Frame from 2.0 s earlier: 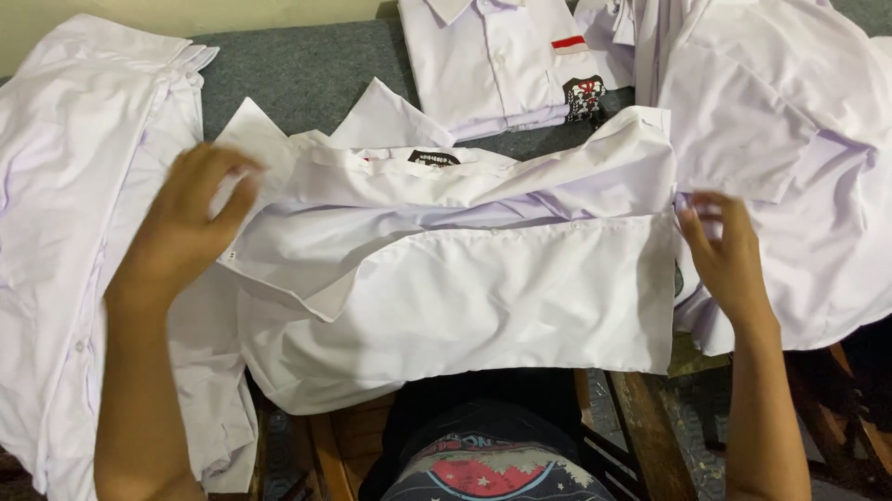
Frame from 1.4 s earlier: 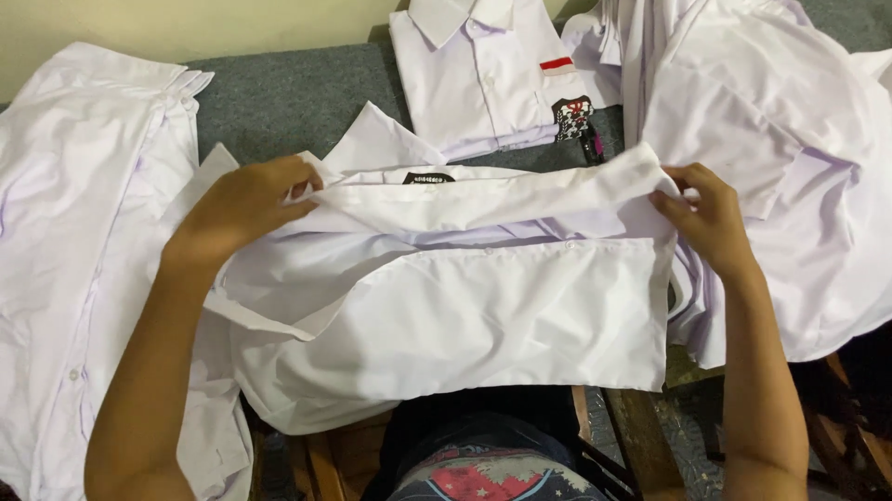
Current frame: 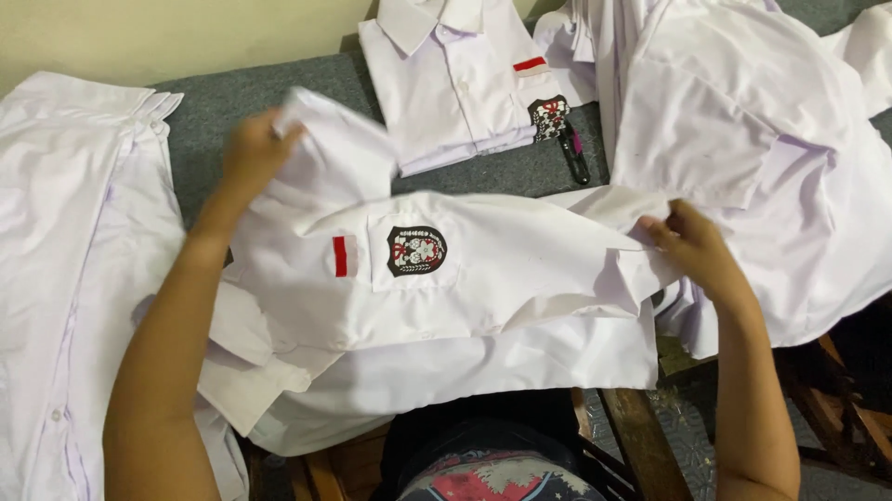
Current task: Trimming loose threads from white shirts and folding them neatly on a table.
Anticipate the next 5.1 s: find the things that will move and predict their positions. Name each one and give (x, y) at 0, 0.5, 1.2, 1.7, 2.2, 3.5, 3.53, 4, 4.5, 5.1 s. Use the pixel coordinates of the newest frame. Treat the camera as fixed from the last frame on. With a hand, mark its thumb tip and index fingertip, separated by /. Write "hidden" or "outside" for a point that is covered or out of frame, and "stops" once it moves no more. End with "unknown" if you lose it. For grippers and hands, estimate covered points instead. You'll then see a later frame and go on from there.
white short-sleeved shirt with crest badge: (439, 303) (428, 252) (429, 255) (431, 259) (431, 256) (420, 254) stops
left hand: (299, 127)/(285, 139) (185, 35)/(190, 56) (254, 112)/(253, 92) (377, 115)/(358, 139) (368, 113)/(354, 132) (423, 239)/(412, 195) (423, 239)/(412, 195) (423, 239)/(412, 197) (451, 221)/(434, 175) (441, 217)/(419, 173)
right hand: (642, 221)/(647, 226) (636, 92)/(654, 75) (589, 92)/(592, 73) (536, 90)/(568, 97) (549, 72)/(580, 72) (536, 209)/(538, 175) (543, 208)/(549, 174) (606, 200)/(631, 172) (510, 236)/(509, 199) (565, 211)/(565, 194)

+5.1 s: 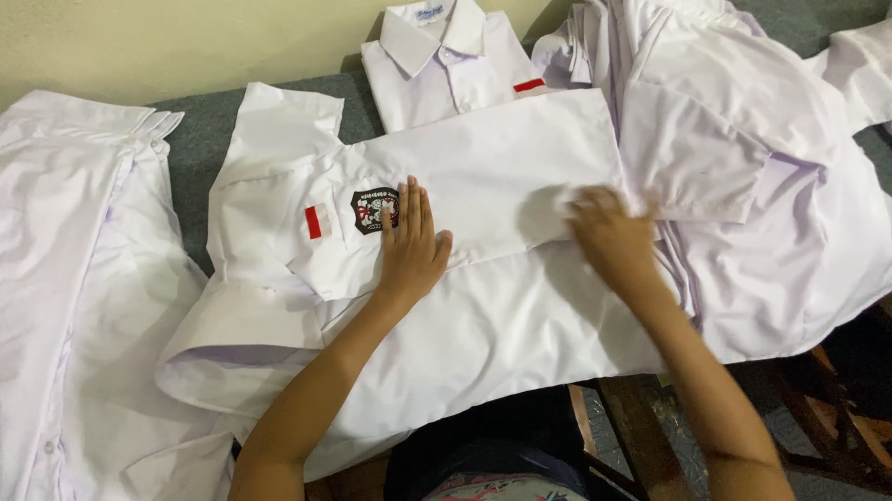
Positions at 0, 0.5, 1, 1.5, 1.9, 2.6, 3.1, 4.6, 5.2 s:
left hand: (447, 234)/(424, 189) (435, 232)/(422, 186) (435, 232)/(422, 187) (435, 234)/(421, 187) (436, 232)/(424, 189) (442, 249)/(433, 214) (310, 361)/(291, 310) (143, 339)/(174, 321) (143, 361)/(162, 334)
right hand: (569, 227)/(568, 210) (439, 194)/(442, 192) (468, 146)/(466, 142) (360, 107)/(356, 95) (364, 109)/(355, 97) (347, 154)/(345, 145) (322, 182)/(314, 173) (317, 193)/(314, 176) (320, 195)/(316, 178)

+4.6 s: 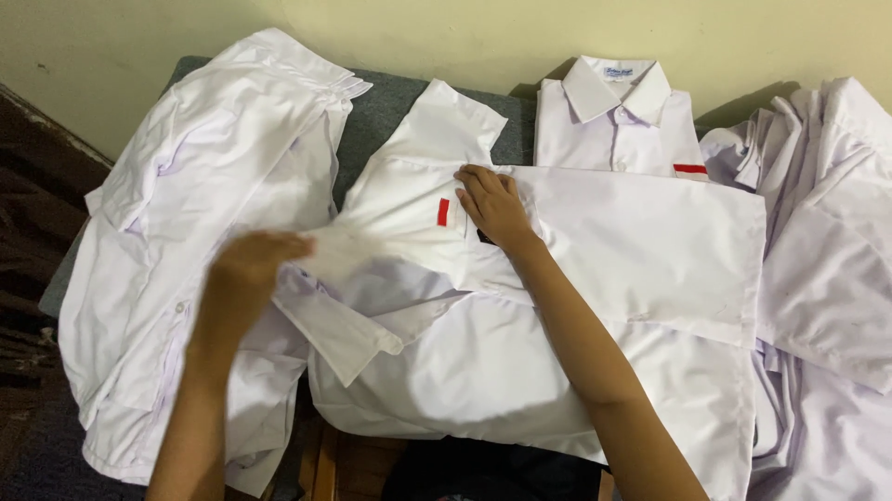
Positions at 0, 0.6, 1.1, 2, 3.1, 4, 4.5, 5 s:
white short-sleeved shirt with crest badge: (527, 298) (527, 300) (531, 298) (532, 296) (545, 296) stops
left hand: (287, 255)/(315, 251) (292, 275)/(313, 259) (401, 318)/(405, 319) (366, 291)/(401, 269) (336, 250)/(338, 243) (348, 310)/(342, 305) (371, 234)/(355, 243) (394, 223)/(389, 221)
right hand: (457, 191)/(459, 176) (457, 194)/(459, 178) (450, 208)/(435, 192) (727, 300)/(735, 267) (758, 308)/(749, 291) (751, 299)/(746, 297) (775, 258)/(762, 257) (745, 327)/(757, 297)

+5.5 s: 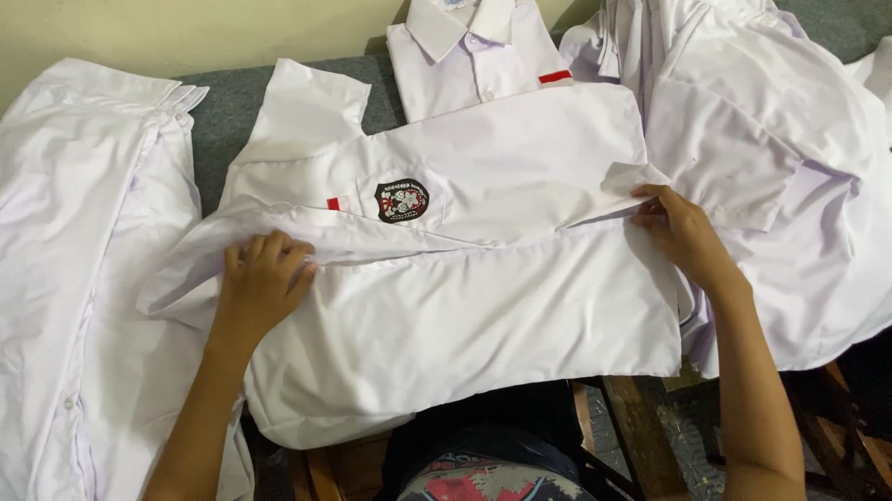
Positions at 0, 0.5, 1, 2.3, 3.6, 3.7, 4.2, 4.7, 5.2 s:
left hand: (312, 267)/(302, 259) (296, 273)/(282, 261) (187, 232)/(192, 227) (471, 287)/(466, 256) (452, 219)/(449, 230) (452, 219)/(449, 231) (451, 220)/(455, 223) stops
right hand: (641, 223)/(633, 198) (633, 223)/(629, 201) (661, 204)/(650, 186) (499, 252)/(498, 248) (778, 159)/(765, 194) (753, 161)/(757, 168) (586, 242)/(573, 231) (587, 228)/(587, 219) (661, 222)/(663, 216)

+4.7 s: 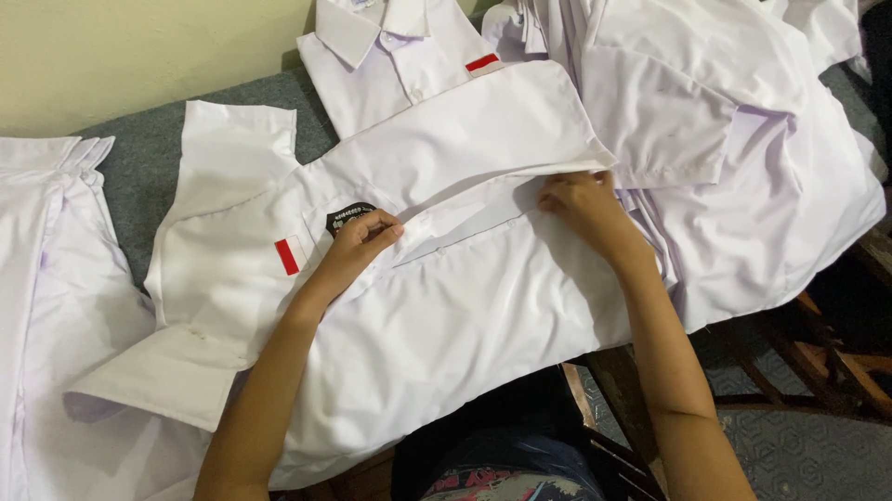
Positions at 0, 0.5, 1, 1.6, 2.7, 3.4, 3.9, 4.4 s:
left hand: (400, 228)/(405, 230) (399, 228)/(405, 231) (398, 227)/(403, 231) (397, 226)/(402, 230) (399, 228)/(404, 231) (423, 283)/(420, 280) (381, 115)/(374, 111) (382, 113)/(377, 133)
right hand: (543, 210)/(541, 200) (613, 190)/(614, 183) (519, 230)/(519, 218) (551, 206)/(550, 200) (600, 145)/(600, 146) (623, 192)/(605, 184) (496, 77)/(485, 75) (479, 112)/(487, 93)

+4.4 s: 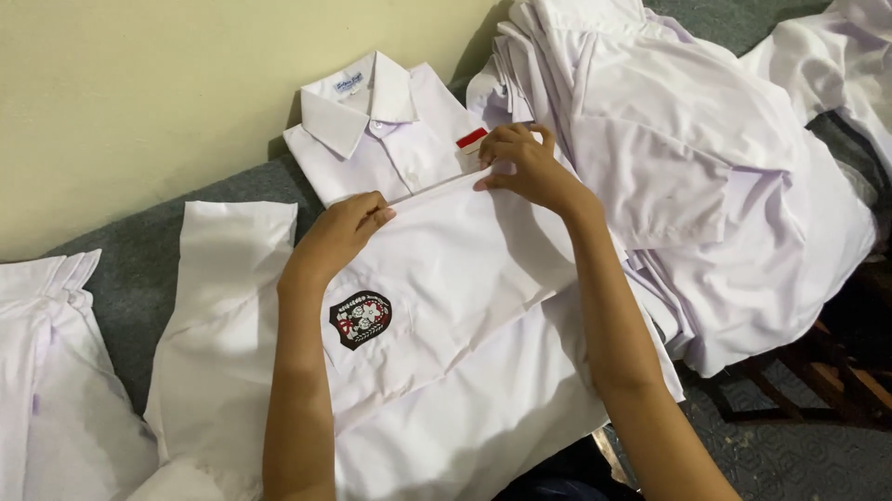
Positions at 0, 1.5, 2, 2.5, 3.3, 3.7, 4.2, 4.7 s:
right hand: (479, 188)/(486, 169) (530, 214)/(541, 220) (517, 222)/(541, 234) (562, 211)/(547, 215) (617, 221)/(618, 218) (624, 216)/(627, 215) (661, 256)/(657, 264) (635, 265)/(632, 255)

